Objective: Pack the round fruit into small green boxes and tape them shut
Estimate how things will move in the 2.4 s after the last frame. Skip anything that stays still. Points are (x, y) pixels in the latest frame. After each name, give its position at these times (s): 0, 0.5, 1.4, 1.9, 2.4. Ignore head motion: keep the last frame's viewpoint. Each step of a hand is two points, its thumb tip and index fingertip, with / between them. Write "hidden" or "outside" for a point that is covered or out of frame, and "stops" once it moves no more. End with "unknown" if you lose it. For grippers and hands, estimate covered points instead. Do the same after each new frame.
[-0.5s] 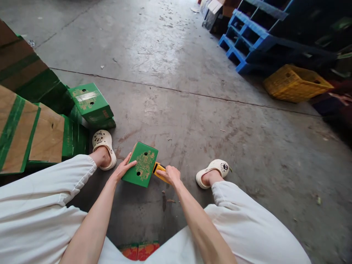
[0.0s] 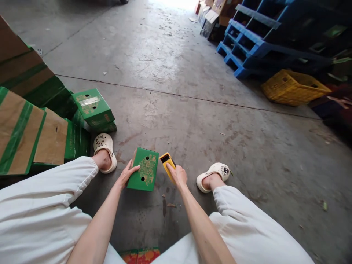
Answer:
small green cardboard box: (147, 169) (154, 171) (112, 125) (86, 98) hidden
yellow tape dispenser: (169, 168) (174, 178) (171, 156) (161, 159) (161, 161)
right hand: (168, 164)/(173, 170) (168, 178)/(170, 177) (170, 153)/(175, 158) (161, 159)/(166, 163) (162, 160)/(167, 164)

